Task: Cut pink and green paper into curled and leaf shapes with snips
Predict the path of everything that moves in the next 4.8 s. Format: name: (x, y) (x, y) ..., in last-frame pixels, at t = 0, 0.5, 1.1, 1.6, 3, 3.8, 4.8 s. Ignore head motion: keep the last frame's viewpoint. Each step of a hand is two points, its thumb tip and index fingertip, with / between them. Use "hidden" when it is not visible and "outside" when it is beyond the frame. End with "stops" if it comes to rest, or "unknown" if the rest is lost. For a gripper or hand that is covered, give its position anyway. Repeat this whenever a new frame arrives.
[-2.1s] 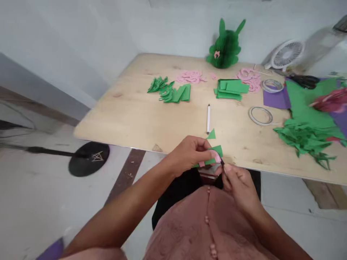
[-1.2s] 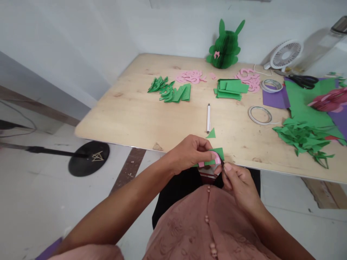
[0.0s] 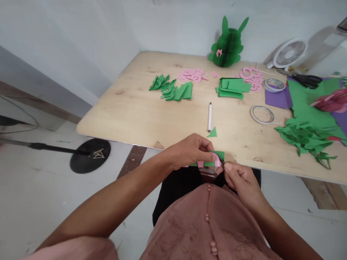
pink curled cutout on green paper: (210, 161) (211, 163) (210, 164) (209, 164) (210, 165) (214, 169) (203, 156)
blue-handled thread snips: (223, 165) (224, 165) (224, 165) (223, 165) (223, 166) (230, 162) (230, 155)
left hand: (223, 160)/(214, 163) (222, 161)/(212, 165) (223, 164)/(212, 166) (219, 165)/(213, 167) (219, 166)/(211, 167) (222, 172)/(217, 174) (217, 165)/(216, 162)
right hand: (224, 164)/(217, 178) (224, 164)/(219, 179) (224, 165)/(219, 181) (223, 166)/(217, 178) (224, 170)/(223, 182) (218, 167)/(219, 172) (215, 159)/(218, 163)

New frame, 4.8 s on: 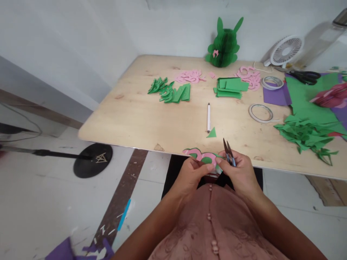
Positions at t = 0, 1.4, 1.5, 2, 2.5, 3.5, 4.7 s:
pink curled cutout on green paper: (203, 157) (192, 150) (191, 150) (194, 151) (196, 152) stops
blue-handled thread snips: (230, 155) (217, 164) (215, 164) (214, 165) (215, 163) (217, 166) (218, 166)
left hand: (216, 165)/(216, 163) (204, 150)/(203, 157) (203, 149)/(202, 156) (208, 152)/(206, 160) (212, 153)/(210, 157) (213, 153)/(209, 160) (212, 157)/(211, 161)
right hand: (215, 160)/(218, 163) (220, 164)/(213, 175) (217, 164)/(210, 176) (215, 162)/(210, 176) (216, 160)/(219, 182) (217, 160)/(213, 177) (218, 162)/(212, 177)

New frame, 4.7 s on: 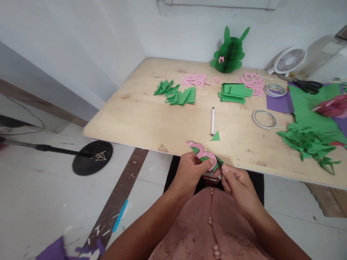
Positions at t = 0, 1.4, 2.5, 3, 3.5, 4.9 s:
pink curled cutout on green paper: (203, 155) (203, 154) (206, 156) (206, 157) (205, 160) (220, 190)
blue-handled thread snips: (221, 170) (222, 170) (223, 170) (223, 172) (229, 173) (236, 178)
left hand: (217, 160)/(215, 164) (217, 159)/(218, 158) (223, 164)/(222, 163) (223, 167)/(221, 166) (221, 168)/(221, 167) (216, 177)/(215, 175)
right hand: (222, 165)/(215, 180) (224, 171)/(217, 184) (224, 167)/(216, 183) (225, 169)/(217, 184) (232, 172)/(221, 182) (221, 184)/(223, 188)

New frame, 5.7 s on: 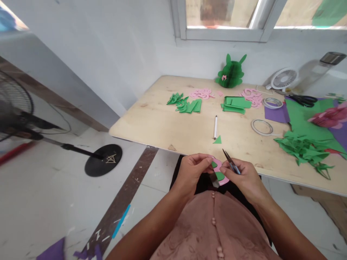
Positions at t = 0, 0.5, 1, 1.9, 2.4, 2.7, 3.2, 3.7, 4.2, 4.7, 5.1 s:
pink curled cutout on green paper: (219, 171) (218, 164) (219, 160) (214, 142) (215, 140) (216, 141) (217, 140) (217, 141) (219, 142) (219, 142) (215, 137)
blue-handled thread snips: (232, 162) (230, 157) (225, 152) (241, 143) (238, 149) (232, 149) (226, 148) (229, 147) (241, 143) (240, 142) (228, 151)
left hand: (214, 159)/(215, 159) (215, 154)/(213, 154) (216, 154)/(217, 155) (208, 140)/(206, 143) (208, 140)/(206, 144) (209, 140)/(208, 143) (211, 141)/(211, 143) (212, 142)/(211, 144) (213, 144)/(212, 146) (213, 143)/(212, 145) (209, 139)/(207, 143)
right hand: (220, 168)/(222, 173) (220, 162)/(221, 167) (220, 159)/(219, 163) (229, 144)/(227, 145) (227, 147)/(226, 145) (220, 147)/(220, 147) (215, 145)/(215, 151) (218, 144)/(218, 150) (229, 139)/(230, 146) (229, 139)/(231, 147) (223, 152)/(219, 151)

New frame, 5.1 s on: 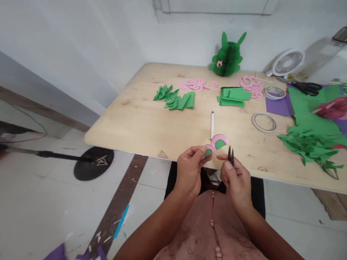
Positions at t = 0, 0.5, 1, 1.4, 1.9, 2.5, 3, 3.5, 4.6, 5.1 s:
blue-handled thread snips: (230, 160) (221, 165) (222, 164) (222, 163) (222, 161) stops
left hand: (208, 148)/(206, 152) (210, 145)/(208, 149) (212, 145)/(209, 149) (214, 144)/(212, 148) stops
right hand: (225, 162)/(219, 158) (221, 166)/(213, 172) (221, 162)/(214, 170) (222, 161)/(215, 169) (221, 160)/(215, 169) (221, 159)/(216, 170) (221, 160)/(215, 168) stops

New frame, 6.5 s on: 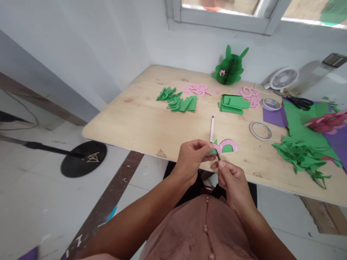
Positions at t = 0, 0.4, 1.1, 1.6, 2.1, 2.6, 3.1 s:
pink curled cutout on green paper: (221, 147) (221, 148) (216, 144) (218, 147) (218, 148) (214, 154) (212, 158)
blue-handled thread snips: (220, 161) (219, 161) (230, 165) (230, 158) (229, 155) (226, 156) (222, 159)
left hand: (216, 146)/(213, 150) (216, 146)/(213, 149) (211, 143)/(208, 147) (211, 149)/(209, 152) (213, 151)/(211, 154) (209, 153)/(209, 154) (211, 161)/(212, 162)
right hand: (219, 162)/(213, 169) (219, 162)/(213, 170) (225, 170)/(217, 169) (217, 157)/(215, 156) (216, 152)/(217, 160) (214, 156)/(215, 163) (211, 160)/(209, 164)

